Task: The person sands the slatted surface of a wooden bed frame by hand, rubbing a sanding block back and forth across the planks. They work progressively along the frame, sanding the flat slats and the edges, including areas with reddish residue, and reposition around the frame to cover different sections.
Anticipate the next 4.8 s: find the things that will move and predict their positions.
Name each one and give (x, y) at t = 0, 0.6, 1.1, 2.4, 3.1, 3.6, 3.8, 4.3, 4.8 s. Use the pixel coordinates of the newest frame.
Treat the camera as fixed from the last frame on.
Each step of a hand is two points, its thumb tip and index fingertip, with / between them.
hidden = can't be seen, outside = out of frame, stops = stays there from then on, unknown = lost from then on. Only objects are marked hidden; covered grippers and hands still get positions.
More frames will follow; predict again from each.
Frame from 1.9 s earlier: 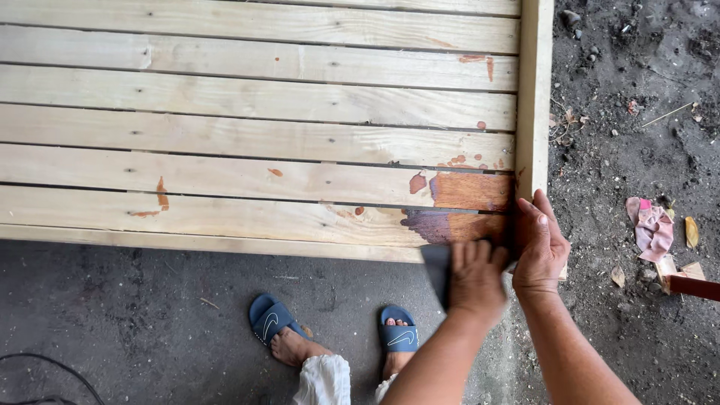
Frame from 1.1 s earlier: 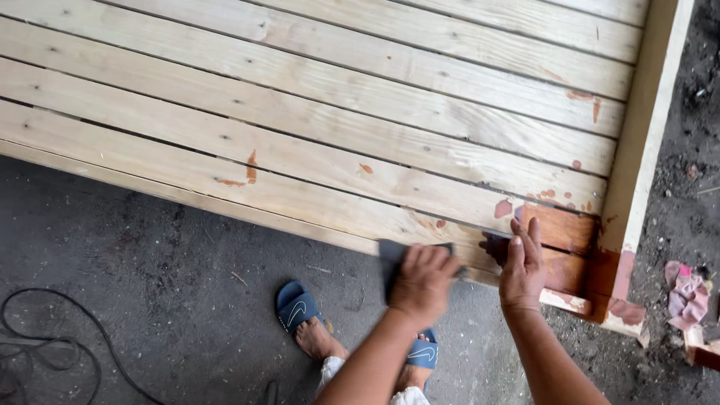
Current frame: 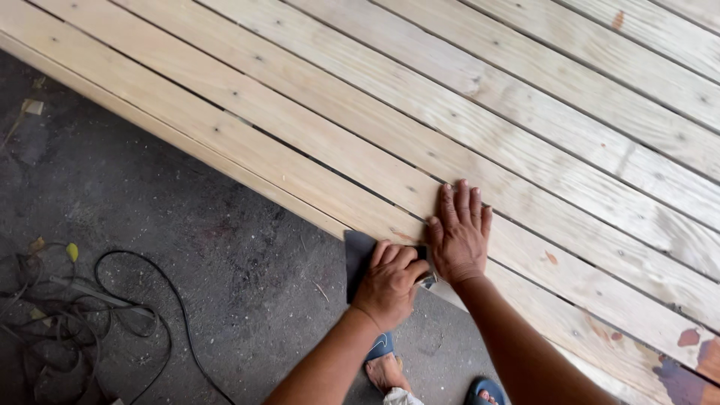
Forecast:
dark gray folded sandpaper: (364, 259) (346, 250) (274, 182) (516, 312) (578, 351) (597, 354) (548, 330) (552, 332) (561, 335)
left hand: (404, 273)/(414, 268) (391, 253)/(398, 253) (288, 180)/(269, 164) (498, 303)/(503, 275) (532, 323)/(548, 296) (576, 338)/(580, 318) (562, 333)/(574, 315) (563, 333)/(578, 317) (568, 334)/(586, 322)
right hand: (435, 216)/(450, 183) (451, 220)/(466, 184) (444, 208)/(461, 171) (537, 277)/(529, 239) (523, 269)/(516, 230) (515, 267)/(500, 233) (522, 269)/(505, 245) (539, 278)/(522, 261) (541, 275)/(523, 259)

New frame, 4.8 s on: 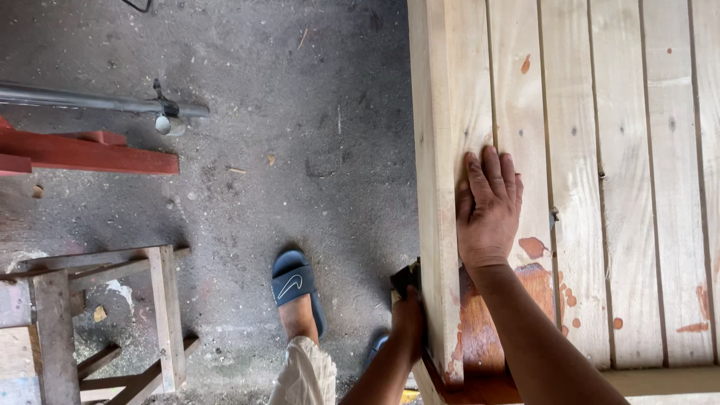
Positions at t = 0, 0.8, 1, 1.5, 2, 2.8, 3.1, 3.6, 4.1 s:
dark gray folded sandpaper: (405, 280) (406, 303) (409, 304) (419, 308) (429, 310) (427, 293) (436, 315) (443, 316) (434, 311)
left hand: (412, 279)/(431, 296) (419, 291)/(430, 298) (423, 286)/(429, 306) (435, 302)/(430, 309) (436, 307)/(432, 310) (444, 294)/(430, 303) (448, 318)/(437, 321) (453, 329)/(454, 328) (442, 309)/(426, 315)
right hand: (465, 178)/(469, 152) (473, 179)/(475, 154) (476, 181)/(478, 155) (480, 205)/(474, 173) (438, 264)/(416, 237) (443, 242)/(423, 225) (440, 241)/(416, 225) (438, 240)/(417, 225) (441, 235)/(421, 223)

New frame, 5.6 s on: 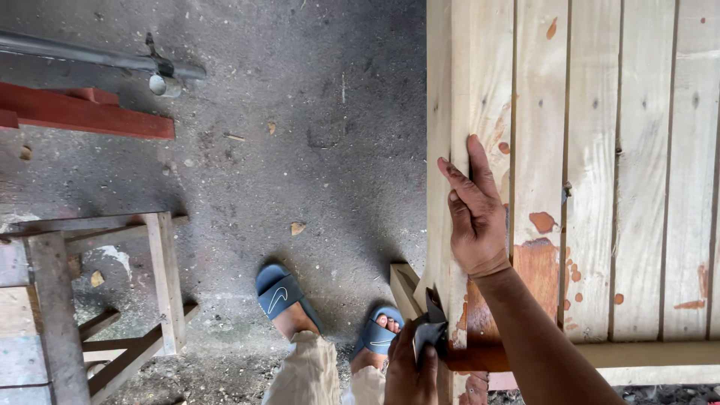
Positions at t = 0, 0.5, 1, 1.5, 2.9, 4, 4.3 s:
dark gray folded sandpaper: (431, 328) (436, 337) (430, 312) (454, 283) (436, 229) (436, 132) (452, 286)
left hand: (431, 321)/(430, 305) (433, 330)/(434, 321) (437, 308)/(437, 290) (469, 293)/(466, 251) (458, 263)/(446, 208) (466, 169)/(453, 107) (481, 288)/(466, 230)
right hand: (460, 194)/(441, 164) (457, 191)/(437, 162) (463, 183)/(466, 145) (498, 120)/(495, 91) (507, 134)/(496, 108) (502, 133)/(494, 108) (513, 130)/(499, 105)

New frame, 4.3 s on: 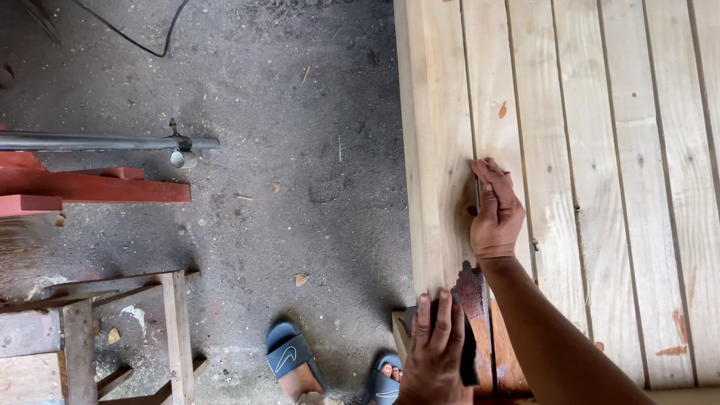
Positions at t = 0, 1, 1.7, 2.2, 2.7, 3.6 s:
dark gray folded sandpaper: (447, 335) (419, 220) (434, 243) (442, 330) (438, 315) (429, 109)
left hand: (476, 336)/(455, 279) (444, 214)/(390, 180) (456, 292)/(468, 219) (474, 347)/(465, 295) (445, 345)/(463, 294) (443, 158)/(434, 110)
right hand: (491, 184)/(477, 163) (425, 264)/(410, 251) (499, 199)/(499, 174) (491, 197)/(491, 177) (504, 201)/(494, 184) (498, 207)/(479, 188)

